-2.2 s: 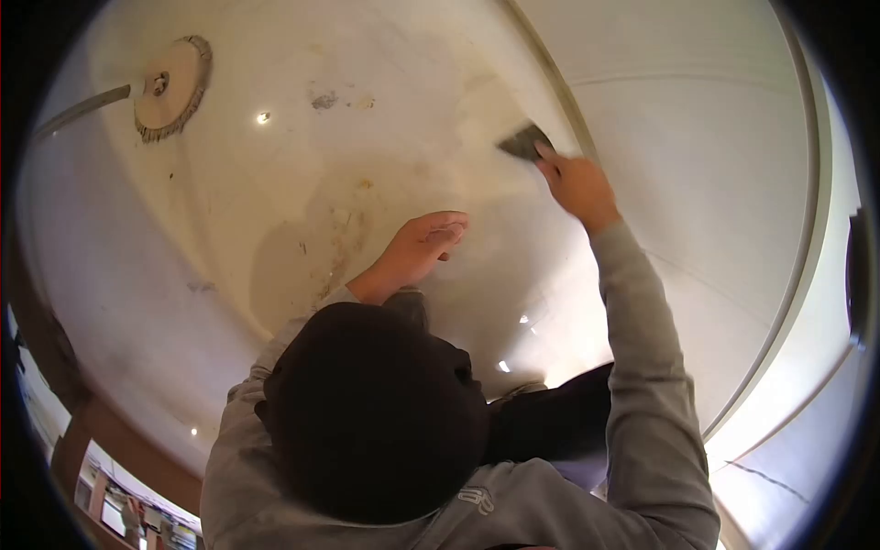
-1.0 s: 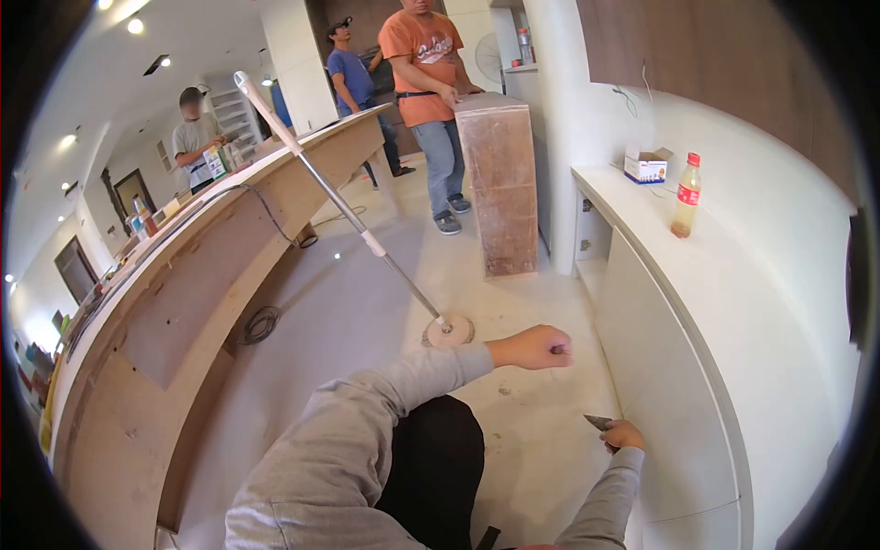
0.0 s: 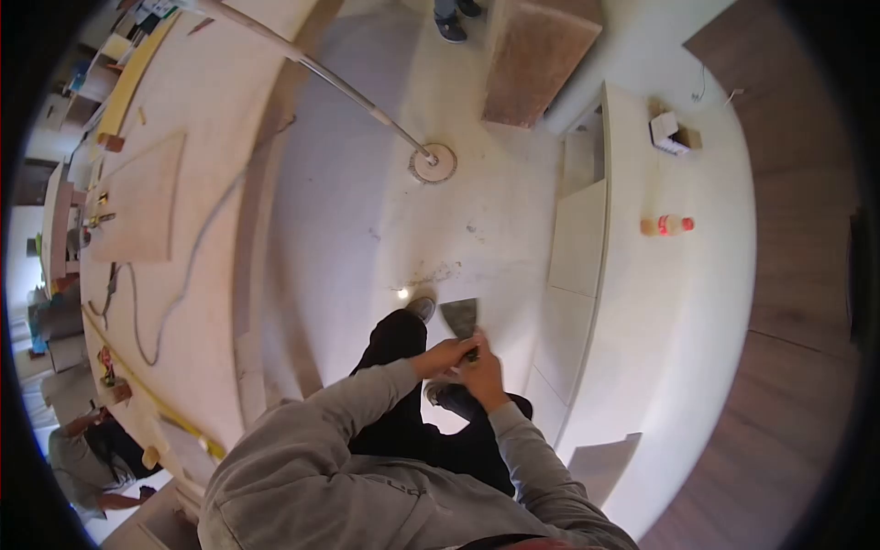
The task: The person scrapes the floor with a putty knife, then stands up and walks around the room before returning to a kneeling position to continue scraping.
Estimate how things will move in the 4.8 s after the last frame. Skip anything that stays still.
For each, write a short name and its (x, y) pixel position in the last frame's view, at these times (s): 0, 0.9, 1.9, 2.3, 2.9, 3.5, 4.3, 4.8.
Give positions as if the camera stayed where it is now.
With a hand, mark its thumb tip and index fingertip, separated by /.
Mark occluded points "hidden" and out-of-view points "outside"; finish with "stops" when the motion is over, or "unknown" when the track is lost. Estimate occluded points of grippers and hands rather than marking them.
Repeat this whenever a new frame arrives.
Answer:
putty knife with black and yellow handle: (465, 334) (294, 468) (275, 437) (269, 418) (366, 508) (461, 521) (396, 507) (366, 511)
left hand: (476, 341)/(474, 354) (307, 477)/(305, 476) (284, 447)/(280, 452) (277, 427)/(275, 434) (376, 509)/(385, 519) (465, 520)/(477, 523) (404, 508)/(411, 518) (376, 513)/(389, 524)
right hand: (465, 358)/(477, 330) (564, 469)/(564, 473) (544, 467)/(544, 472) (531, 414)/(529, 412) (628, 275)/(628, 278) (577, 207)/(572, 208) (629, 296)/(629, 297) (601, 310)/(601, 310)

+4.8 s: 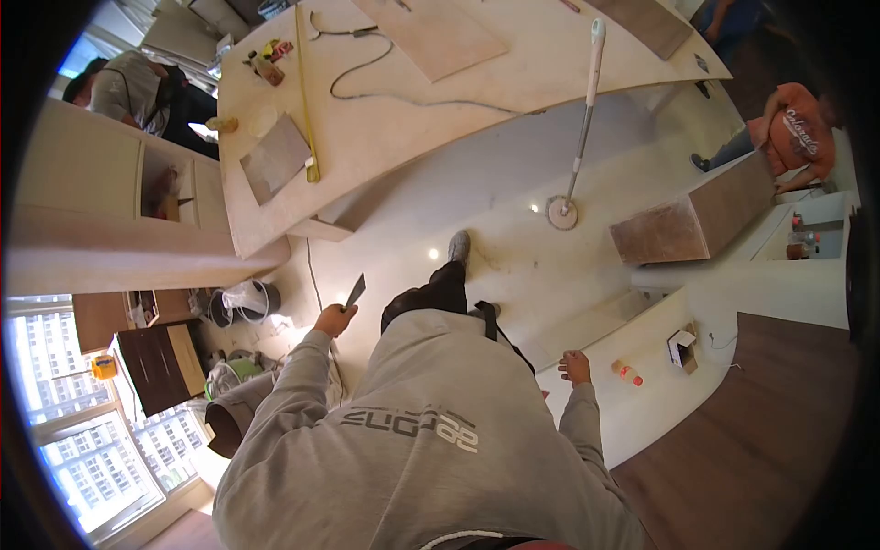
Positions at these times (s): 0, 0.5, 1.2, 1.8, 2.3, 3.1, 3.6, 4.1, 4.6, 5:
putty knife with black and yellow handle: (351, 300) (383, 239) (379, 176) (466, 173) (590, 103) (574, 35) (562, 67) (547, 160) (501, 325) (469, 349)
left hand: (357, 306)/(345, 322) (386, 249)/(370, 257) (382, 186)/(371, 192) (470, 180)/(452, 189) (601, 105)/(589, 110) (598, 50)/(583, 44) (579, 86)/(567, 81) (557, 167)/(553, 189) (453, 225)/(456, 221) (359, 229)/(353, 226)
right hand: (565, 352)/(563, 354) (543, 414)/(540, 418) (502, 346)/(504, 344) (570, 332)/(568, 336) (614, 260)/(613, 263) (629, 267)/(626, 274) (507, 371)/(502, 372) (527, 323)/(535, 322) (485, 338)/(491, 336) (461, 350)/(462, 365)

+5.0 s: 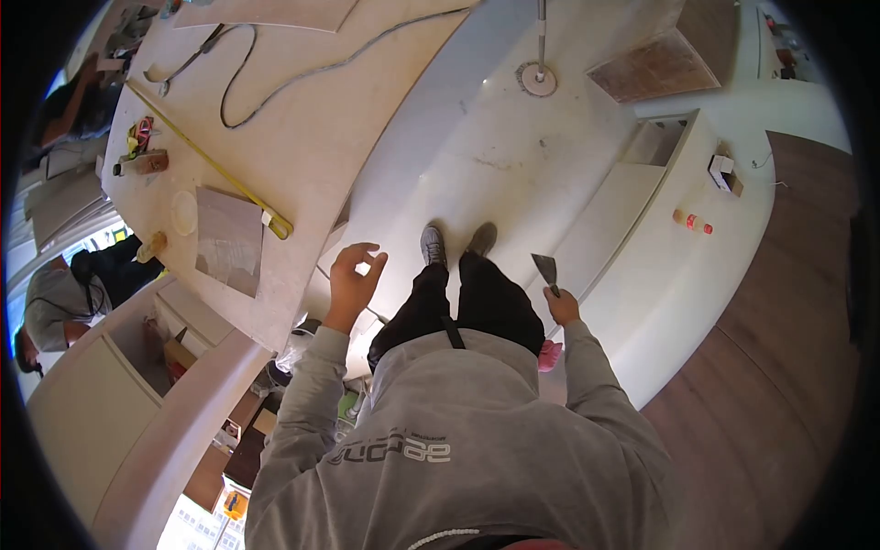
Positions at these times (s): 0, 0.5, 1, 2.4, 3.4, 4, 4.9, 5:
putty knife with black and yellow handle: (551, 280) (527, 201) (501, 139) (473, 127) (471, 124) (469, 134) (469, 128) (469, 125)
left hand: (386, 257)/(376, 260) (382, 169)/(377, 160) (362, 154)/(350, 162) (377, 145)/(370, 139) unknown
right hand: (546, 287)/(552, 298) (527, 205)/(531, 192) (505, 147)/(503, 138) (471, 129)/(473, 129) (464, 123)/(467, 123) (462, 134)/(463, 134) (464, 124)/(464, 123) (464, 120)/(464, 120)

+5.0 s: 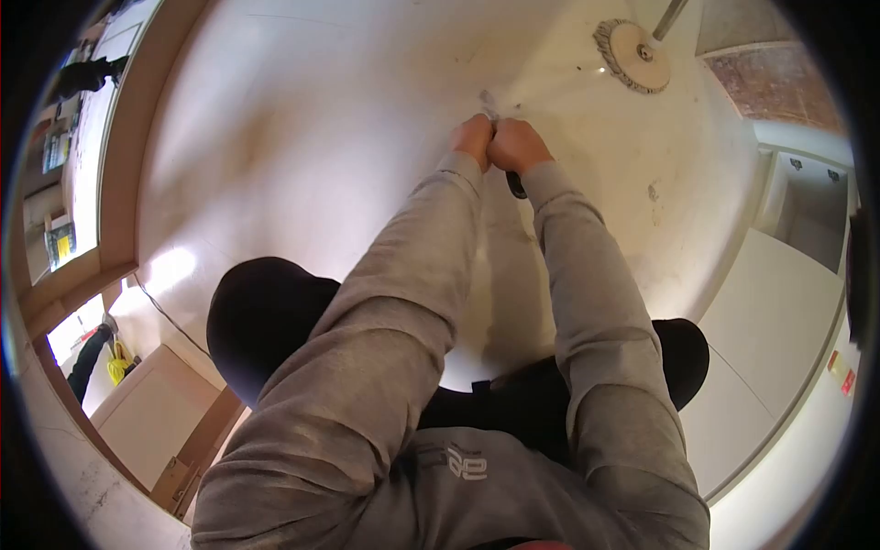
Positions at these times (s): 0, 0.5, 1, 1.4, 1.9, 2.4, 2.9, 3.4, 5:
putty knife with black and yellow handle: (507, 151) (510, 152) (511, 158) (510, 141) (504, 145) (501, 145) (501, 135) (502, 131) (501, 127)
left hand: (490, 148)/(488, 134) (488, 135)/(489, 128) (488, 142)/(486, 135) (489, 135)/(488, 131) (479, 123)/(476, 121) (484, 125)/(481, 120) (490, 123)/(485, 119) (483, 121)/(481, 112) (491, 120)/(487, 129)
right hand: (495, 139)/(494, 140) (496, 142)/(498, 139) (496, 139)/(499, 134) (489, 133)/(493, 126) (487, 128)/(491, 122) (485, 132)/(489, 129) (484, 124)/(486, 122) (486, 121)/(487, 115) (484, 113)/(483, 124)

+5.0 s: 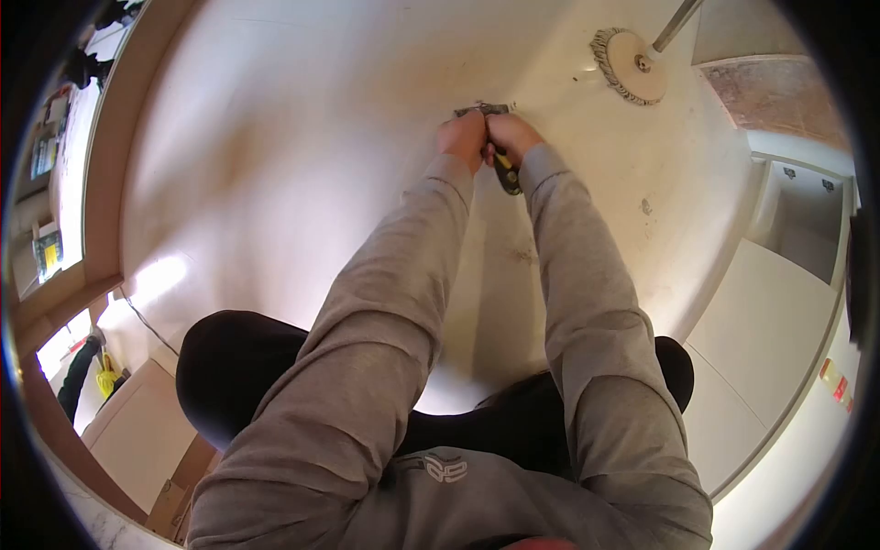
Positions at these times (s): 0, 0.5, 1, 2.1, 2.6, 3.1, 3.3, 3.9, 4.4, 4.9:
putty knife with black and yellow handle: (494, 142) (491, 149) (481, 151) (474, 153) (477, 151) (477, 156) (476, 150) (480, 149) (481, 180) (416, 227)
left hand: (484, 134)/(480, 144) (474, 139)/(473, 135) (471, 118)/(479, 129) (462, 132)/(466, 139) (465, 138)/(462, 134) (459, 128)/(457, 128) (460, 146)/(457, 131) (469, 130)/(469, 143) (455, 159)/(467, 180) (390, 214)/(408, 228)
right hand: (477, 126)/(475, 138) (478, 129)/(472, 135) (473, 127)/(463, 142) (463, 137)/(453, 152) (466, 120)/(465, 139) (466, 122)/(465, 138) (463, 126)/(460, 142) (461, 126)/(459, 143) (466, 155)/(476, 159) (394, 210)/(407, 213)

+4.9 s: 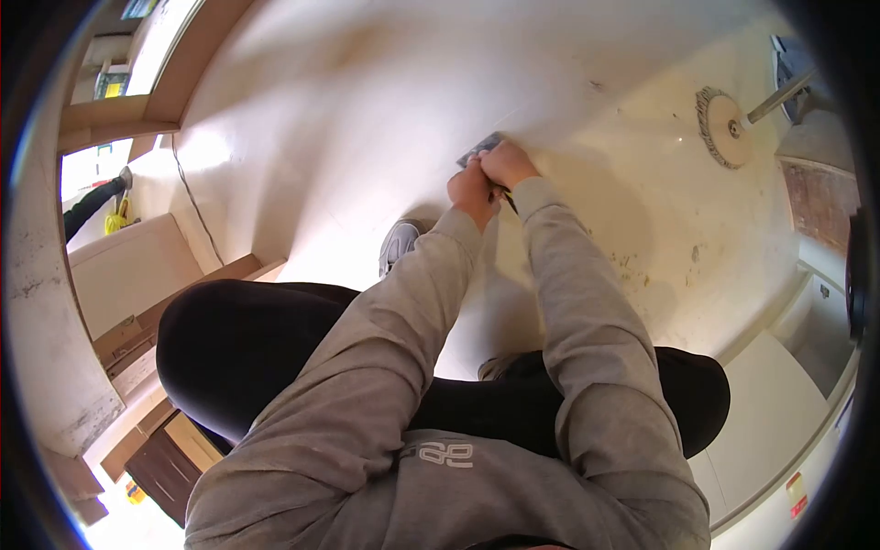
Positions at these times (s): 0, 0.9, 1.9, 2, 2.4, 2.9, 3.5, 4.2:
putty knife with black and yellow handle: (495, 173) (503, 141) (659, 333) (668, 322) (674, 306) (720, 290) (725, 286) (735, 296)
left hand: (477, 152)/(488, 170) (495, 115)/(507, 123) (676, 312)/(659, 320) (682, 301)/(670, 316) (687, 284)/(676, 295) (687, 309)/(677, 315) (692, 296)/(685, 295) (698, 202)/(685, 186)
right hand: (482, 149)/(491, 160) (502, 117)/(510, 123) (674, 317)/(664, 321) (684, 304)/(674, 309) (689, 286)/(682, 289) (716, 275)/(721, 278) (721, 268)/(727, 269) (721, 276)/(727, 277)

